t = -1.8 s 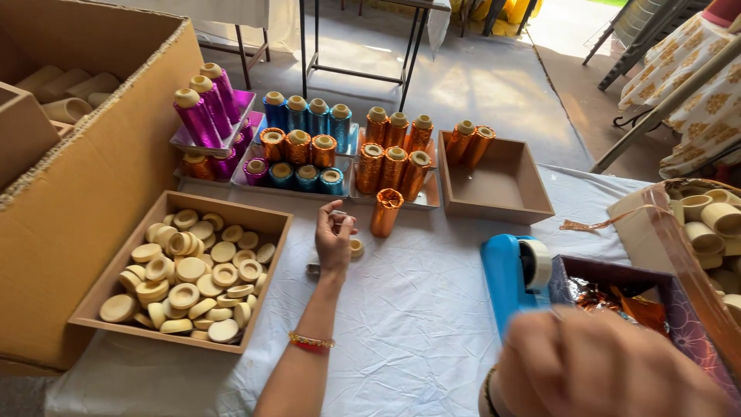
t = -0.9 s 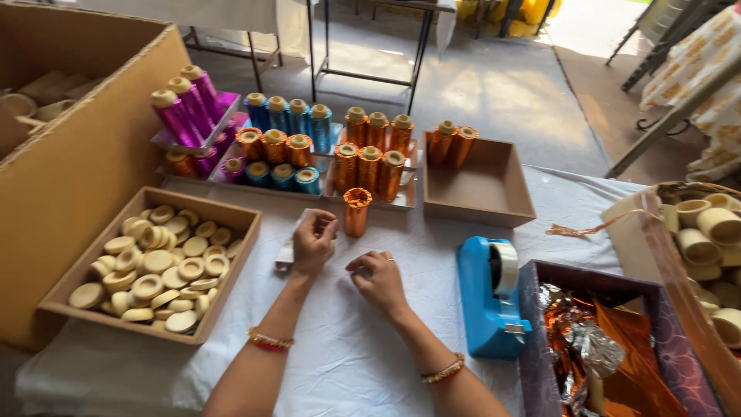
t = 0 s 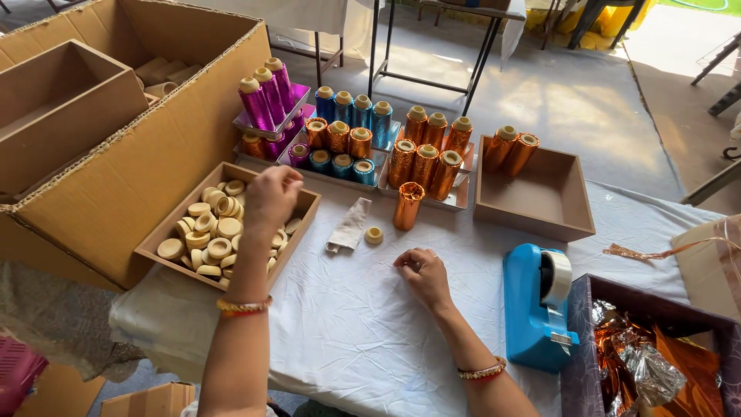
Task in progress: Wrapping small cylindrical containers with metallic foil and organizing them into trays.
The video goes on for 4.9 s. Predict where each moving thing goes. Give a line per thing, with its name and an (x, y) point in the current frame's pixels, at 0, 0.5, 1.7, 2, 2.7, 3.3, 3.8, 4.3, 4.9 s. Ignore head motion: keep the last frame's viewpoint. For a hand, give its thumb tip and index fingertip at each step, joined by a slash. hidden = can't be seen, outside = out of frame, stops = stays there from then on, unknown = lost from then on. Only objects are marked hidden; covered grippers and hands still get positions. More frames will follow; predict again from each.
white wiping cloth: (348, 227) (392, 230) (403, 233) (399, 232) (393, 259) (394, 263) (427, 235) (406, 216) (423, 220)
small round wooden cap: (373, 235) hidden hidden hidden (388, 235) (400, 234) (411, 234) (410, 228) (408, 221)
left hand: (305, 181)/(303, 182) (384, 231)/(388, 216) (385, 225)/(399, 210) (386, 223)/(399, 213) (387, 221)/(395, 189) (386, 223)/(401, 188) (416, 229)/(420, 212) (407, 226)/(401, 209) (411, 229)/(411, 214)
right hand: (403, 266)/(398, 264) (402, 254)/(414, 223) (400, 242)/(401, 231) (395, 246)/(394, 235) (394, 249)/(391, 243) (396, 246)/(390, 241) (431, 226)/(426, 221) (403, 238)/(403, 216) (418, 233)/(421, 212)

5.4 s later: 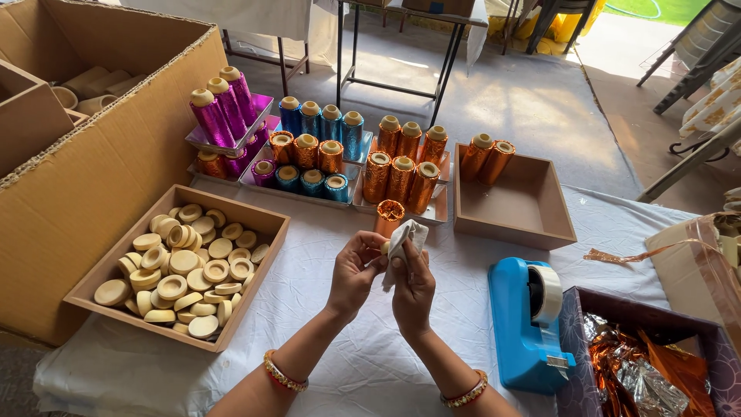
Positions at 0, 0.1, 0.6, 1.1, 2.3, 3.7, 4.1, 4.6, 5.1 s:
left hand: (387, 257)/(387, 244) (384, 255)/(386, 243) (382, 255)/(383, 244) (385, 253)/(384, 244) (381, 252)/(383, 242) (372, 242)/(382, 224) (373, 245)/(382, 225) (388, 256)/(390, 232) (394, 267)/(391, 236)
right hand: (395, 259)/(400, 236) (394, 258)/(398, 235) (391, 258)/(393, 236) (393, 258)/(396, 235) (386, 260)/(390, 239) (396, 257)/(402, 237) (385, 263)/(388, 250) (392, 260)/(395, 246) (399, 254)/(397, 242)

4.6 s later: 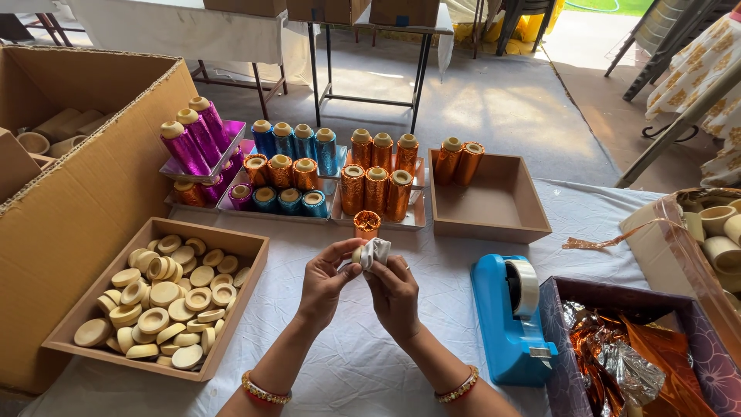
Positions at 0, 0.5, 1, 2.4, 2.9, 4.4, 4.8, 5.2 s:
white wiping cloth: (374, 253) (373, 246) (377, 248) (375, 250) (376, 248) (354, 283) (352, 282) (357, 291)
small round wooden cap: (358, 255) (365, 268) (361, 261) (359, 261) (360, 259) hidden hidden (342, 273)
left hand: (362, 267)/(362, 243) (369, 277)/(364, 246) (362, 268)/(363, 258) (360, 266)/(361, 253) (356, 262)/(362, 249) (335, 263)/(316, 219) (338, 265)/(347, 227) (333, 263)/(316, 218)
right hand: (366, 270)/(367, 256) (374, 264)/(370, 252) (368, 267)/(370, 250) (366, 267)/(368, 251) (366, 268)/(369, 250) (347, 289)/(345, 283) stops

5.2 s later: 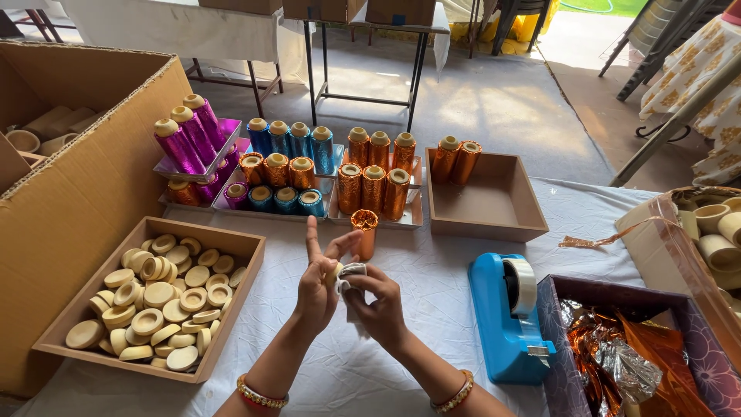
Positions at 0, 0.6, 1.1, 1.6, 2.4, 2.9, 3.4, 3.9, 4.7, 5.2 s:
white wiping cloth: (353, 290) (352, 301) (349, 278) (348, 278) (343, 282) (347, 269) (378, 258) (364, 264) (367, 265) (368, 270)
left hand: (329, 261)/(312, 216) (332, 257)/(329, 216) (333, 258)/(322, 218) (328, 262)/(325, 222) (332, 258)/(327, 223) (334, 251)/(353, 234) (328, 247)/(339, 229) (354, 262)/(354, 232) (358, 268)/(356, 250) (354, 263)/(356, 243)
right hand: (345, 290)/(343, 281) (344, 288)/(339, 281) (346, 289)/(343, 282) (348, 285)/(344, 277) (344, 293)/(340, 283) (351, 280)/(345, 268) (367, 264)/(363, 251) (359, 271)/(357, 249) (363, 266)/(362, 251) (364, 265)/(363, 252)

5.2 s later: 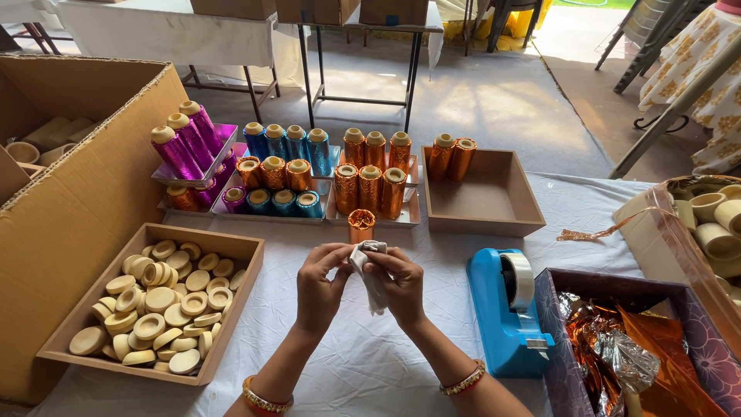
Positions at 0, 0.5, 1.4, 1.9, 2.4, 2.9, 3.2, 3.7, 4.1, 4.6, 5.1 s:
left hand: (355, 264)/(356, 245) (355, 265)/(357, 249) (352, 263)/(356, 252) (352, 263)/(355, 252) (349, 262)/(356, 250) (350, 264)/(355, 252) (352, 265)/(353, 260) (349, 265)/(355, 255) (348, 258)/(359, 245) (353, 261)/(363, 247) (353, 261)/(367, 255)

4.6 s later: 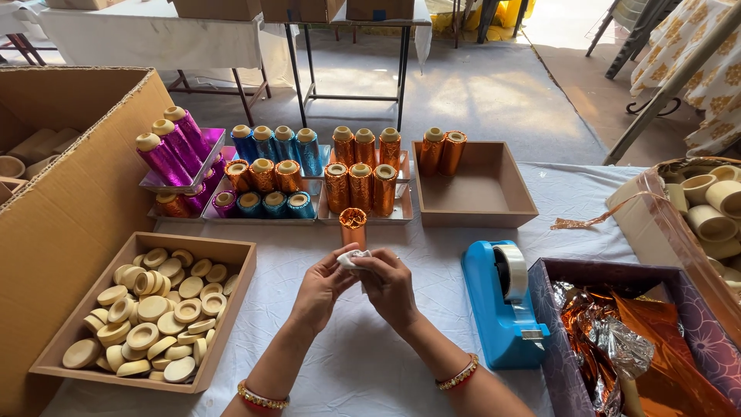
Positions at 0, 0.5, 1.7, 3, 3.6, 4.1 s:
white wiping cloth: (353, 261) (357, 267) (354, 314) stops
small round wooden cap: hidden hidden (355, 234) (341, 222) (340, 222) (348, 221)
left hand: (345, 260)/(355, 245) (346, 260)/(359, 253) (333, 256)/(337, 248) (339, 261)/(341, 252) stops
right hand: (359, 269)/(356, 258) (359, 271)/(355, 258) (359, 244)/(357, 231) (346, 224)/(342, 223) (344, 226)/(339, 212) (343, 243)/(346, 198)

